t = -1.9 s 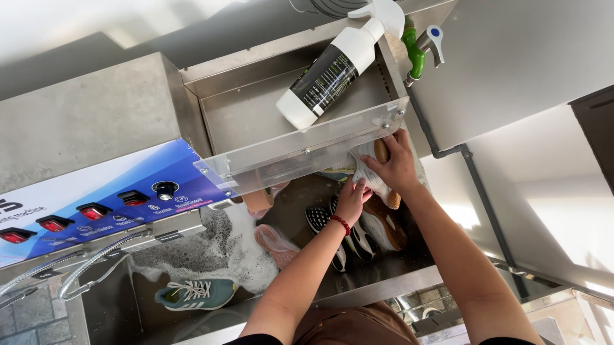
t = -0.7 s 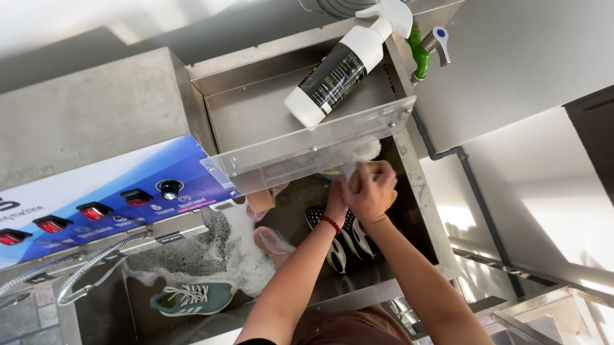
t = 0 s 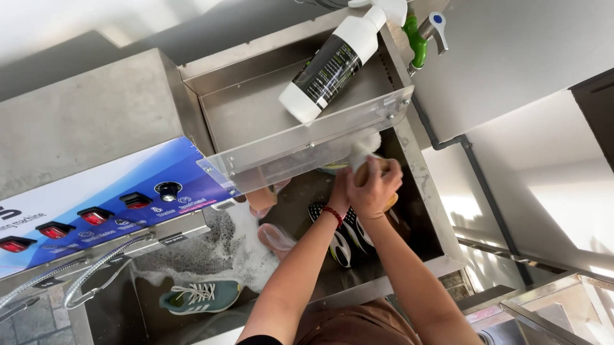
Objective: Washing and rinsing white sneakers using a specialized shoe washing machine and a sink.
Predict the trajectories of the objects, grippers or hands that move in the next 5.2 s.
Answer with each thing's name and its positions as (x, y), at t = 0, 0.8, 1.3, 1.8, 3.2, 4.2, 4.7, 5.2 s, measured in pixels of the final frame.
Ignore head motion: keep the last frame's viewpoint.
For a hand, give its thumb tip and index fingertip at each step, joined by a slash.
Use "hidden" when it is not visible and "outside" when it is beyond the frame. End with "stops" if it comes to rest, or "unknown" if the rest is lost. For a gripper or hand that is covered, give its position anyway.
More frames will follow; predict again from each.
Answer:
white sneaker with gum sole: (371, 179) (368, 174) (372, 182) (375, 187) (365, 159) (362, 187) (366, 197) (368, 178)
left hand: (349, 169)/(356, 167) (358, 178)/(353, 164) (352, 167)/(367, 166) (353, 173)/(367, 167) (359, 174)/(339, 155) (358, 196)/(340, 184) (357, 179)/(360, 171) (352, 157)/(368, 158)
right hand: (348, 169)/(369, 156) (351, 162)/(376, 150) (345, 164)/(365, 147) (339, 177)/(352, 155) (384, 140)/(392, 129) (374, 176)/(392, 167) (372, 189)/(385, 160) (369, 156)/(378, 136)

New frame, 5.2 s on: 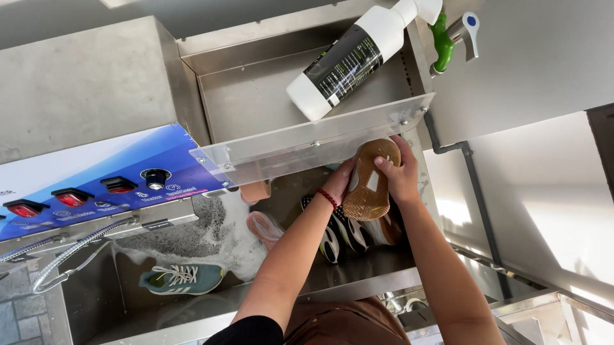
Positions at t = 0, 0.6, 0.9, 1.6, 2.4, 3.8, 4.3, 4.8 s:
white sneaker with gum sole: (371, 179) (370, 179) (371, 176) (359, 205) (256, 260) outside outside outside
left hand: (357, 155)/(372, 158) (350, 160)/(364, 158) (348, 160)/(360, 160) (342, 226)/(333, 217) (219, 293)/(207, 224) outside outside outside
right hand: (377, 158)/(388, 137) (372, 143)/(374, 133) (378, 137)/(376, 132) (362, 222)/(378, 184) (302, 287)/(296, 228) outside outside outside

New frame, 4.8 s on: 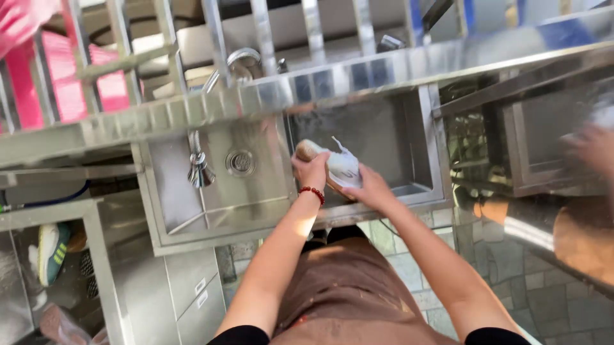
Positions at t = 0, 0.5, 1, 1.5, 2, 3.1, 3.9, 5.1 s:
white sneaker with gum sole: (331, 166) (329, 154) (328, 143) (322, 127) (330, 111) (320, 112) (242, 151) (187, 212)
round metal sink stopper: hidden hidden hidden hidden hidden (365, 140) (319, 79) hidden
left hand: (327, 152)/(297, 151) (332, 162)/(327, 161) (333, 142)/(318, 139) (331, 142)/(309, 134) (333, 130)/(304, 114) (321, 138)/(287, 102) (262, 168)/(211, 154) (203, 222)/(178, 212)
right hand: (347, 192)/(354, 165) (344, 184)/(349, 169) (346, 154)/(343, 155) (360, 144)/(350, 145) (350, 139)/(344, 137) (364, 141)/(362, 130) (321, 83)/(321, 67) (267, 70)/(267, 64)

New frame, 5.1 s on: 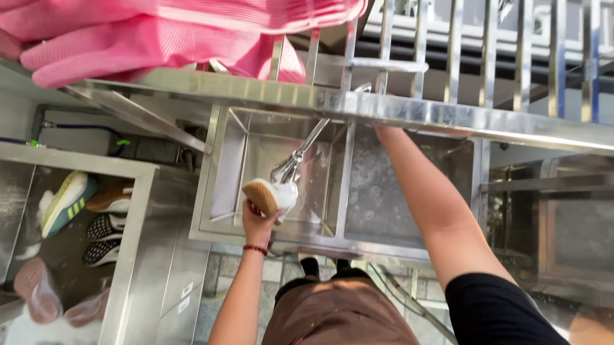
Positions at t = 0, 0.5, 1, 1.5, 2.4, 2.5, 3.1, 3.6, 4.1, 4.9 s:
white sneaker with gum sole: (271, 196) (264, 196) (281, 195) (297, 194) (306, 196) (307, 195) (312, 187) stops
chrome pull-out spray nozzle with hose: hidden hidden (370, 207) (343, 211) (346, 199) (341, 204) (357, 203) (355, 204) (355, 219) (350, 227)
left hand: (283, 211)/(261, 194) (264, 206)/(264, 195) (268, 196)/(282, 190) (282, 187)/(296, 185) (291, 190)/(301, 188) (293, 190)/(304, 190) (296, 179)/(305, 175) (295, 174)/(307, 175) (297, 174)/(316, 180) (293, 174)/(317, 177)
right hand: (378, 98)/(376, 93) (456, 122)/(461, 115) (363, 219)/(367, 207) (332, 221)/(350, 215) (335, 208)/(350, 205) (336, 207)/(350, 204) (347, 207)/(360, 204) (348, 206)/(363, 203) (351, 223)/(359, 221) (346, 229)/(359, 226)

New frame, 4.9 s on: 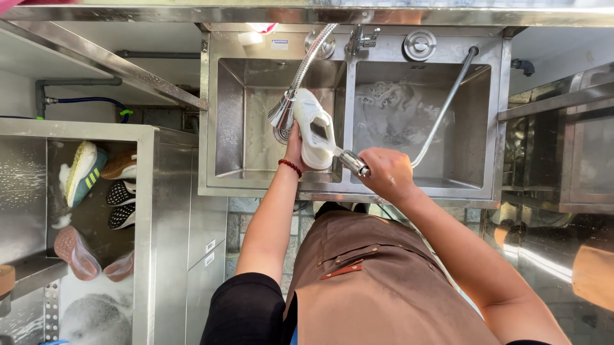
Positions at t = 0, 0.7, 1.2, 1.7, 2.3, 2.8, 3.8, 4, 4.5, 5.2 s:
white sneaker with gum sole: (314, 129) (315, 130) (314, 125) (315, 125) (305, 120) (309, 130) (300, 137) (304, 133) (325, 137) (333, 140)
chrome pull-out spray nozzle with hose: (355, 164) (355, 165) (356, 172) (357, 163) (348, 171) (352, 158) (506, 30) (558, 9) hidden hidden
left hand: (294, 120)/(320, 121) (298, 121)/(322, 121) (293, 119)/(318, 117) (295, 123)/(308, 120) (294, 113)/(308, 107) (305, 123)/(322, 128) (288, 130)/(291, 129) (310, 140)/(286, 130) (323, 154)/(299, 134) (316, 153)/(301, 133)
right hand: (350, 166)/(364, 162) (355, 164)/(364, 162) (363, 170)/(364, 168) (362, 161)/(366, 162) (359, 166)/(362, 170) (355, 154)/(361, 157) (478, 52)/(490, 57) (533, 15)/(554, 9) (476, 32)/(476, 27) (440, 65)/(441, 68)

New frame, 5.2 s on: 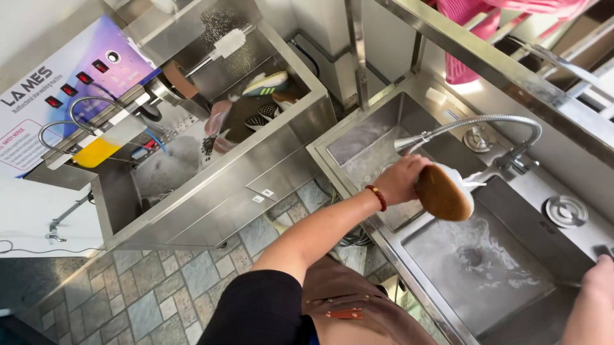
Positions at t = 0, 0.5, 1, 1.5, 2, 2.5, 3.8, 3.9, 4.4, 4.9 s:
white sneaker with gum sole: (445, 192) (374, 187) (227, 117) (217, 85) (198, 23) (226, 60) (252, 69) (251, 67) stops
left hand: (422, 190)/(429, 164) (361, 188)/(352, 166) (211, 123)/(197, 110) (190, 67)/(199, 55) (199, 36)/(186, 16) (215, 59)/(212, 52) (243, 67)/(246, 67) (243, 66)/(246, 67) (240, 69)/(243, 68) (240, 71)/(241, 70)
right hand: (595, 256)/(593, 261) (357, 223)/(388, 194) (231, 156)/(251, 141) (231, 127)/(239, 94) (222, 46)/(228, 28) (229, 55)/(236, 53) (239, 52)/(246, 55) (237, 50)/(245, 54) (232, 51)/(238, 54) (234, 55)/(239, 55)

